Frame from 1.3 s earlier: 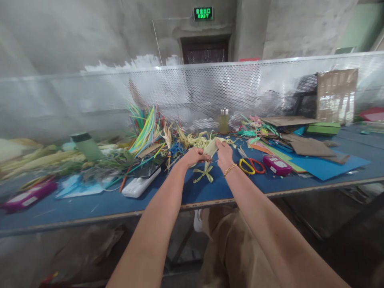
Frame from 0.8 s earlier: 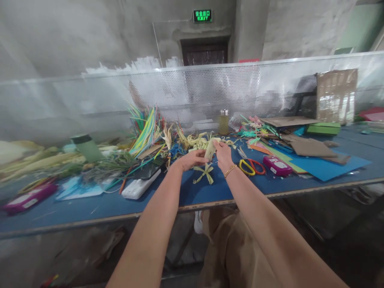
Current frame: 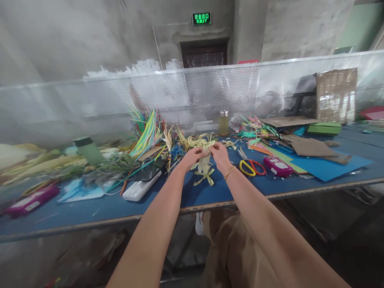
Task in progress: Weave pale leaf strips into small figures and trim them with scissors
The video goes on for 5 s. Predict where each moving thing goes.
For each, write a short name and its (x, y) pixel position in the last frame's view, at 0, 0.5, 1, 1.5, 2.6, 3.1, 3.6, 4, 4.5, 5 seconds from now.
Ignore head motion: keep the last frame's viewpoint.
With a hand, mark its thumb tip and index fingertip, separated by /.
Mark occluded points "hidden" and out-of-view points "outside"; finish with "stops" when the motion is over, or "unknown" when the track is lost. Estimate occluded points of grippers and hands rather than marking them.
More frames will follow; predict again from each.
pale leaf strip: (205, 157) (208, 153) (201, 151) (198, 149) (200, 147) (198, 147) (201, 149) (199, 147) (203, 149) (197, 153)
left hand: (209, 155)/(206, 155) (209, 157)/(205, 158) (204, 150)/(202, 151) (196, 144)/(192, 147) (186, 143)/(189, 149) (179, 141)/(186, 149) (201, 147)/(197, 146) (204, 150)/(201, 146) (204, 149)/(200, 148) (196, 144)/(194, 146)
right hand: (209, 148)/(211, 147) (214, 141)/(216, 147) (208, 145)/(209, 146) (201, 157)/(204, 160) unknown

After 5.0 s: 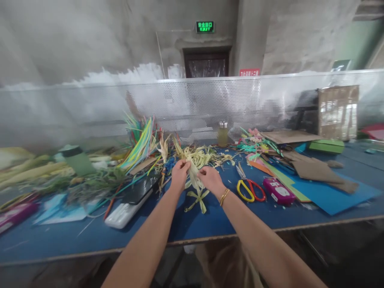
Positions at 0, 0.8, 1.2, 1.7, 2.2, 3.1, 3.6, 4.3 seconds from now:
pale leaf strip: (193, 172) (202, 160) (195, 157) (200, 160) (216, 150) (197, 163) (202, 165) (206, 166)
left hand: (192, 162)/(190, 164) (191, 163)/(190, 167) (181, 159)/(183, 163) (183, 162)/(185, 165) (185, 164)/(185, 163) (195, 164)/(194, 163) (203, 169)/(200, 170) (203, 167)/(199, 170)
right hand: (198, 175)/(199, 178) (215, 155)/(213, 156) (211, 153)/(213, 159) (216, 152)/(216, 159) (223, 153)/(222, 152) (204, 160)/(205, 167) (206, 160)/(207, 162) (210, 155)/(213, 159)

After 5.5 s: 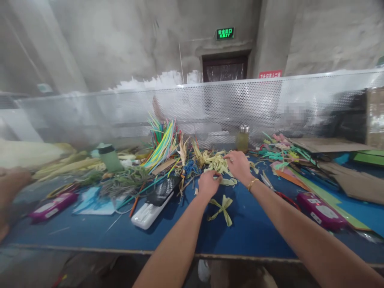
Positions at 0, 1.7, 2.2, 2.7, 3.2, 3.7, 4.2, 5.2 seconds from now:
wide pale leaf strip: hidden hidden (211, 160) (206, 165) (209, 170) (213, 162) (217, 167) (218, 163)
bunch of pale leaf scraps: (215, 162) (223, 167) (224, 164) (234, 166) (249, 168) stops
left hand: (221, 178)/(222, 177) (211, 169)/(207, 166) (213, 167)/(209, 163) (209, 165)/(206, 164) (205, 161)/(202, 160) (216, 164)/(213, 166) (213, 163)/(208, 169) (215, 166)/(209, 163)
right hand: (229, 159)/(225, 158) (220, 159)/(226, 158) (220, 160)/(219, 163) (231, 163)/(229, 162) (213, 172)/(213, 174) (217, 167)/(218, 169) (222, 162)/(222, 165) (224, 163)/(223, 164)

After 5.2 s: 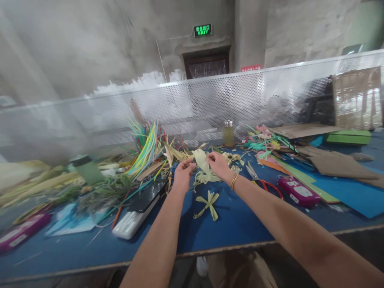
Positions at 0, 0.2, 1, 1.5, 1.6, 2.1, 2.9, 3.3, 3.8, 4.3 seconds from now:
wide pale leaf strip: (201, 160) (200, 162) (200, 163) (200, 164) (200, 164) (199, 164) (199, 160) (193, 161) (193, 168) hidden
left hand: (198, 164)/(192, 161) (200, 163)/(197, 163) (198, 163)/(194, 165) (199, 164)/(192, 167) (200, 164)/(192, 167) (197, 164)/(194, 164) (199, 163)/(194, 164) (204, 166)/(201, 165) (209, 171)/(204, 171) unknown
right hand: (208, 159)/(207, 161) (205, 162)/(205, 162) (206, 161)/(206, 162) (206, 162)/(205, 162) (205, 164)/(204, 162) (204, 160)/(205, 160) (202, 164)/(203, 160) (201, 169)/(201, 160) (202, 167)/(202, 162) (223, 175)/(225, 175)

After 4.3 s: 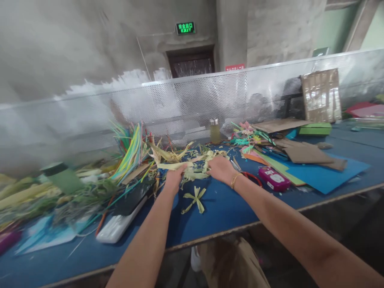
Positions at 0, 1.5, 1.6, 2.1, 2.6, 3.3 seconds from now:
yellow and red scissors: (246, 175) (202, 167) stops
right hand: (209, 170)/(210, 170) (195, 172)/(198, 165) (191, 170)/(196, 164) (189, 169)/(191, 165) (190, 166)/(192, 166) (192, 166)/(193, 166)

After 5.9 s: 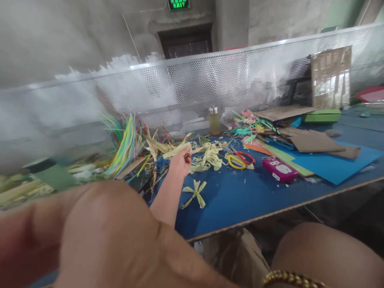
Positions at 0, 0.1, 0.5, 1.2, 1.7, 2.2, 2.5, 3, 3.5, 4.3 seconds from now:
wide pale leaf strip: (177, 150) (177, 150) (179, 150) (189, 151) (198, 153) (196, 156) (198, 158) (198, 158) (197, 157) (197, 154)
left hand: (190, 147)/(186, 148) (191, 147)/(186, 147) (192, 148)/(187, 146) (209, 160)/(205, 158) (199, 147)/(198, 154) (191, 146)/(191, 150) (196, 147)/(196, 152) (193, 147)/(194, 151) (192, 145)/(191, 152) (196, 147)/(193, 155)

